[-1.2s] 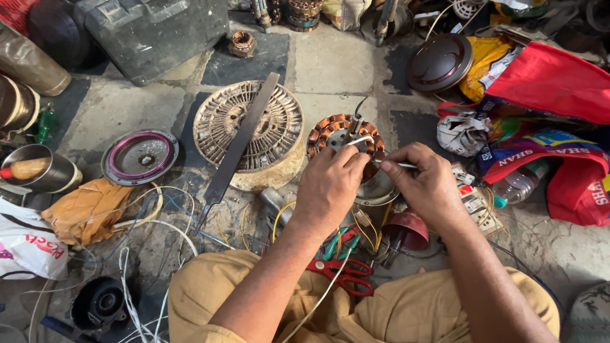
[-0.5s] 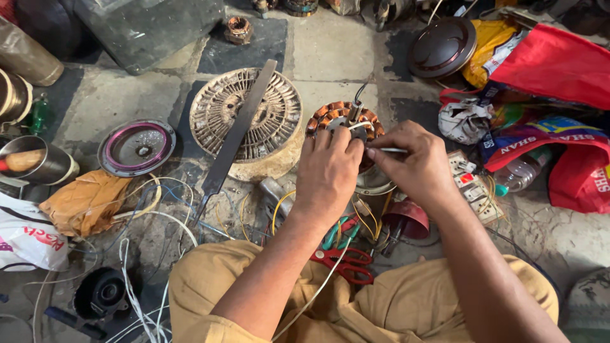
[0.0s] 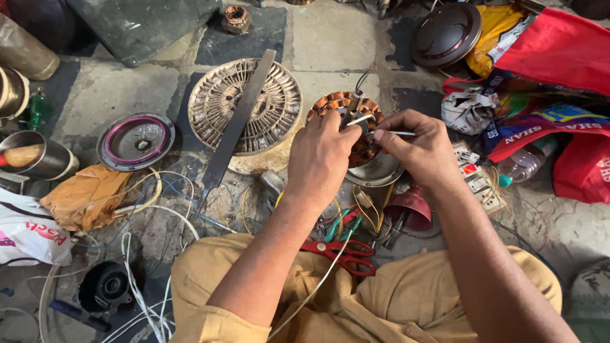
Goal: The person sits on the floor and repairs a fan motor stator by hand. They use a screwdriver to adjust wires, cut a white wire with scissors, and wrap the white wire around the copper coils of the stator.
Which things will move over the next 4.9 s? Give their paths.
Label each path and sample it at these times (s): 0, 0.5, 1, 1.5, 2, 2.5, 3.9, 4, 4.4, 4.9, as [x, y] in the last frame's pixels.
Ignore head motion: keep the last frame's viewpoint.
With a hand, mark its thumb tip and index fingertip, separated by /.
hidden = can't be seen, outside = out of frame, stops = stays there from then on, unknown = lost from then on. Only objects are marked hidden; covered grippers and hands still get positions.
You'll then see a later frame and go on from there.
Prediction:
short thin white wire sleeve: [395, 133] [384, 137] [383, 135] [377, 134] [361, 135] [344, 137] stops
left hand: [346, 140]/[352, 132] [348, 140]/[348, 135] [349, 137]/[346, 134] [347, 137]/[345, 134] [358, 167]/[368, 145] [351, 163]/[353, 152] [341, 163]/[343, 150] [341, 162]/[344, 150] [342, 155]/[340, 143] [341, 152]/[337, 146]
right hand: [379, 135]/[379, 132] [370, 140]/[373, 130] [369, 138]/[369, 126] [388, 147]/[395, 126] [376, 163]/[382, 157] [391, 147]/[386, 134] [379, 140]/[380, 136] [383, 137]/[381, 136] [405, 135]/[399, 129] [374, 150]/[378, 151]

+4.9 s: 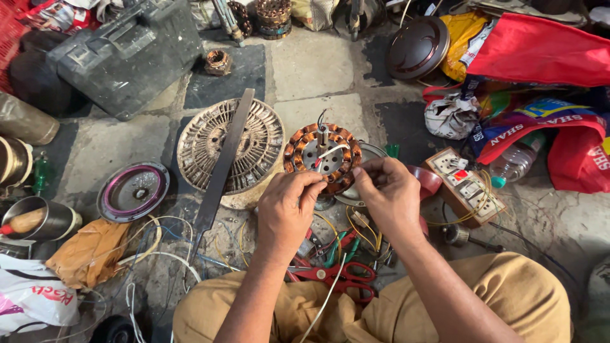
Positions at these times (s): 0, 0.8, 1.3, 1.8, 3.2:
left hand: [323, 182]/[317, 176] [350, 180]/[357, 167] [350, 160]/[343, 161] [334, 194]/[332, 177] [350, 176]/[345, 157]
right hand: [358, 172]/[362, 172] [362, 187]/[363, 185] [372, 180]/[367, 174] [356, 161]/[356, 151] [362, 152]/[364, 146]

